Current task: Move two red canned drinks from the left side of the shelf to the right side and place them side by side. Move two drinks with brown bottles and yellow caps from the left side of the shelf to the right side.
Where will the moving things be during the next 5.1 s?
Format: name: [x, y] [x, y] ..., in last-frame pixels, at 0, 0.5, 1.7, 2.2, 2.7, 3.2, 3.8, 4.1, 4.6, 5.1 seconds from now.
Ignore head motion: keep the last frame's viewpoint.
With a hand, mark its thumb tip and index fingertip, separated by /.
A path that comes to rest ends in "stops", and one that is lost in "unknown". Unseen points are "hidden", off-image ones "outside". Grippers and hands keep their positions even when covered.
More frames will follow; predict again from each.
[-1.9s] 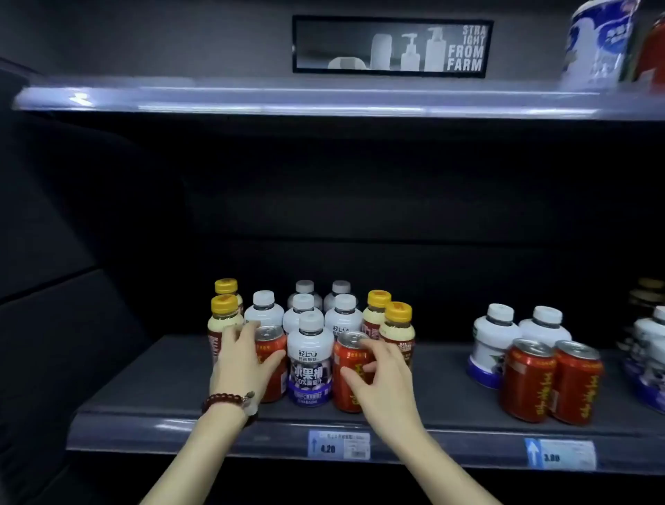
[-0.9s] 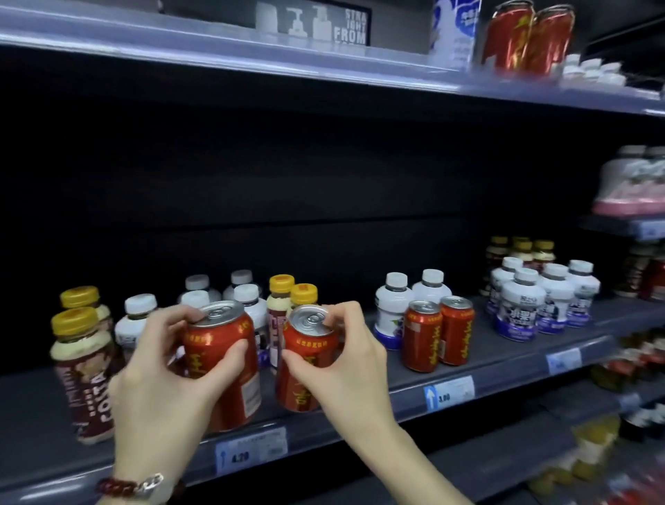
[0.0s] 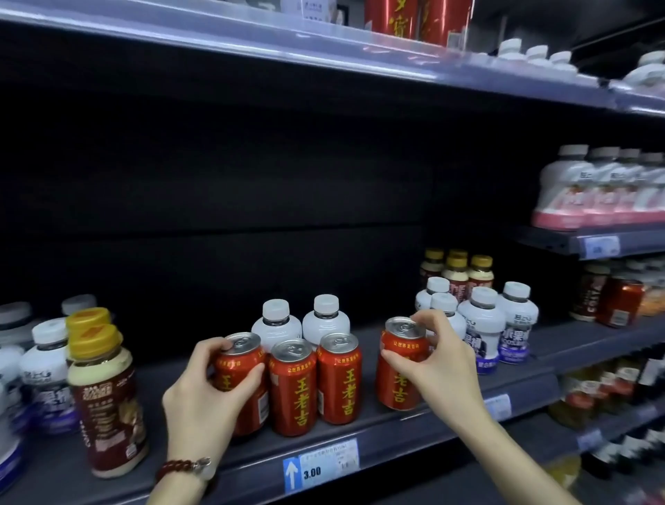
red drink can: [241, 383] [244, 399] stops
red drink can: [402, 364] [385, 370] hidden hidden hidden hidden hidden [388, 365] stops
brown Costa bottle with yellow cap: outside outside outside outside outside outside outside outside [384, 428] [506, 361]
brown Costa bottle with yellow cap: outside outside outside outside outside outside outside outside [458, 378] [595, 342]
left hand: [266, 372]/[240, 349] [262, 393]/[242, 365] outside outside outside outside outside outside [440, 484]/[412, 388] [559, 369]/[518, 339]
right hand: [383, 356]/[405, 327] [367, 365]/[388, 323] [57, 473]/[56, 433] outside outside outside outside outside/[1, 204] [438, 310]/[445, 290] [584, 293]/[591, 284]

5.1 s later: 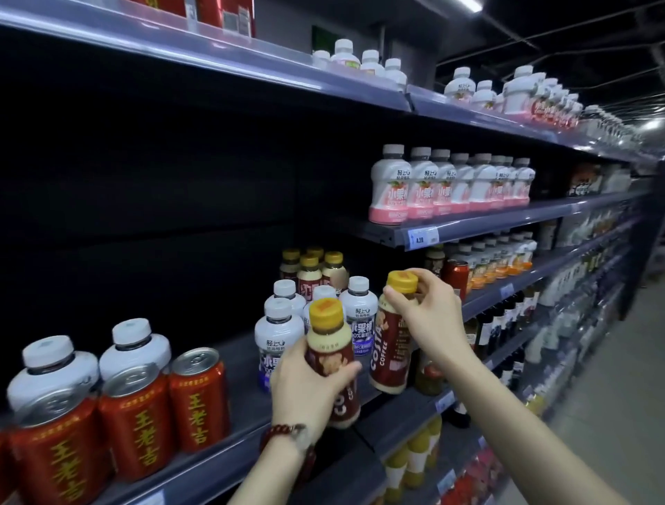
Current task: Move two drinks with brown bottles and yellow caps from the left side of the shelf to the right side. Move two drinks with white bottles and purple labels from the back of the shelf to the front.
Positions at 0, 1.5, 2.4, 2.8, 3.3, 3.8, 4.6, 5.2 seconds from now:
brown Costa bottle with yellow cap: [331, 361] [345, 323] [344, 333] stops
brown Costa bottle with yellow cap: [394, 332] [375, 313] [373, 301] stops
white bottle with purple label: [277, 344] [277, 344] [285, 339] [284, 345] [285, 338] [108, 370] hidden hidden
white bottle with purple label: [285, 298] [285, 298] [285, 298] [281, 296] [279, 283] [205, 277] outside outside
left hand: [361, 365]/[333, 340] [366, 328]/[332, 305] [303, 308]/[269, 285] [301, 315]/[283, 307] [299, 307]/[284, 299] [117, 314]/[105, 293] unknown
right hand: [386, 286]/[394, 276] [363, 284]/[371, 274] [290, 275]/[294, 261] [270, 294]/[288, 282] [273, 281]/[275, 275] [179, 231]/[195, 195] outside outside

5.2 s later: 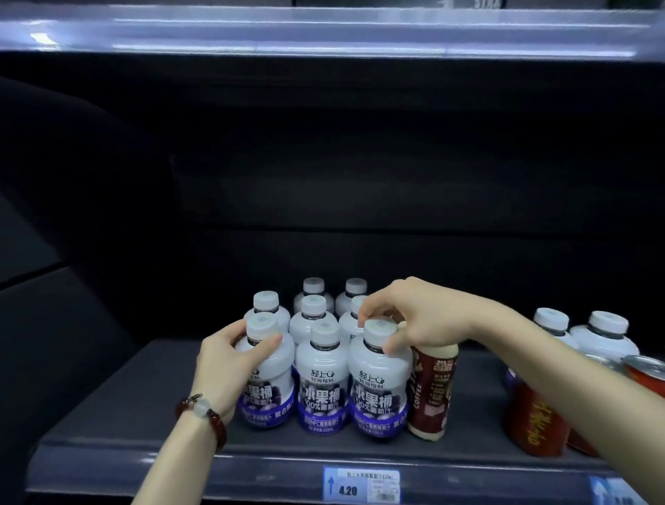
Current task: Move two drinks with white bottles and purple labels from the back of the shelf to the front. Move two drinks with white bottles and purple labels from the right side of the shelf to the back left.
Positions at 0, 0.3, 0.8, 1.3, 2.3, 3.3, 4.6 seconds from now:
white bottle with purple label: [549, 331] [549, 331] [549, 331] [549, 331] [549, 331] [544, 290] [114, 375]
white bottle with purple label: [604, 338] [604, 338] [604, 338] [604, 338] [604, 338] [609, 283] [196, 314]
left hand: [284, 340]/[279, 323] [286, 340]/[281, 328] [303, 321]/[290, 293] [445, 356]/[458, 344] [580, 312]/[543, 290] [578, 268]/[555, 251] [150, 346]/[133, 317]
right hand: [383, 350]/[356, 328] [397, 349]/[366, 331] [400, 348]/[365, 324] [479, 323]/[468, 318] [658, 307]/[648, 299] [611, 256]/[606, 233] [168, 266]/[198, 269]

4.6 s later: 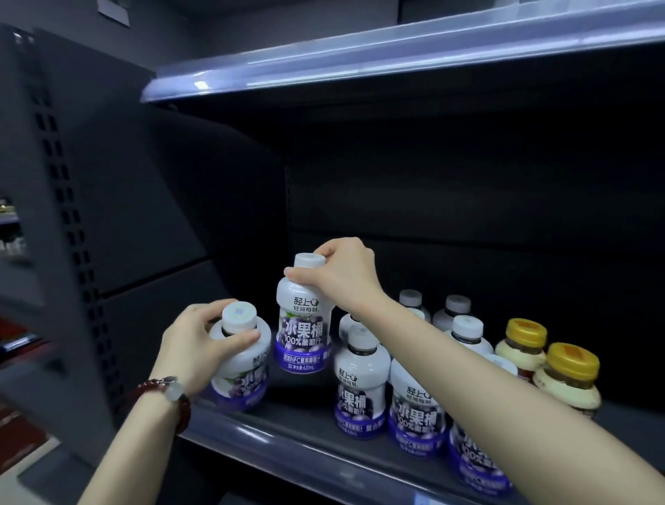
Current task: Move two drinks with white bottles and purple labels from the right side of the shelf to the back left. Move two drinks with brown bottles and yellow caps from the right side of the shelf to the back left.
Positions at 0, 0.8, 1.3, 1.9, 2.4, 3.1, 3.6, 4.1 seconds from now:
brown Costa bottle with yellow cap: [567, 383] [567, 383] [567, 383] [567, 383] [567, 383] [589, 426] outside outside
brown Costa bottle with yellow cap: [522, 349] [522, 349] [522, 349] [522, 349] [521, 344] [521, 337] [568, 326] outside
white bottle with purple label: [240, 356] [278, 370] [268, 368] [305, 369] [305, 369] [305, 369] hidden hidden
white bottle with purple label: [304, 313] [315, 341] [317, 357] [342, 339] [342, 339] [342, 339] hidden hidden
left hand: [268, 336]/[257, 309] [289, 349]/[297, 327] [278, 350]/[286, 323] [315, 295]/[320, 277] [589, 346]/[603, 331] [624, 374]/[560, 376] unknown
right hand: [286, 268]/[309, 272] [292, 308]/[318, 297] [300, 329]/[319, 311] [349, 302]/[353, 292] [627, 381]/[609, 361] [526, 347]/[507, 338] [563, 300]/[548, 299] outside

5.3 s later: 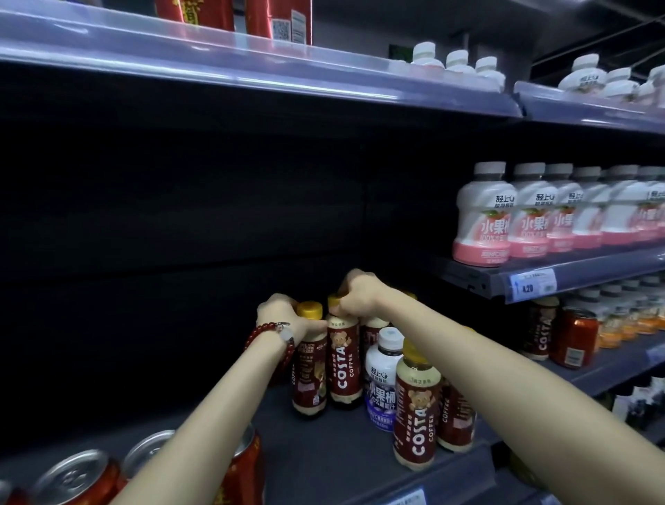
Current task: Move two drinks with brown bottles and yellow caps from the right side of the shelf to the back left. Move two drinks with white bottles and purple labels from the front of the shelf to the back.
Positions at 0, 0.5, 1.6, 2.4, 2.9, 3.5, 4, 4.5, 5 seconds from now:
brown Costa bottle with yellow cap: [309, 359] [313, 360] [318, 347] [318, 347] [318, 347] hidden hidden hidden hidden
brown Costa bottle with yellow cap: [344, 352] [345, 352] [344, 317] [344, 317] hidden hidden hidden hidden hidden
white bottle with purple label: [384, 379] [384, 379] [387, 378] [383, 357] [374, 334] [265, 405] outside outside outside
white bottle with purple label: [435, 332] [435, 332] [435, 332] [439, 333] [512, 362] [399, 417] outside outside outside
left hand: [330, 321]/[300, 311] [329, 326]/[306, 309] [402, 330]/[388, 307] [403, 326]/[393, 310] [387, 299]/[378, 285] [274, 344]/[279, 320] outside outside outside
right hand: [331, 311]/[343, 295] [335, 314]/[351, 293] [478, 337]/[474, 330] [445, 319]/[439, 310] [514, 327]/[505, 313] [404, 334]/[389, 316] outside outside outside

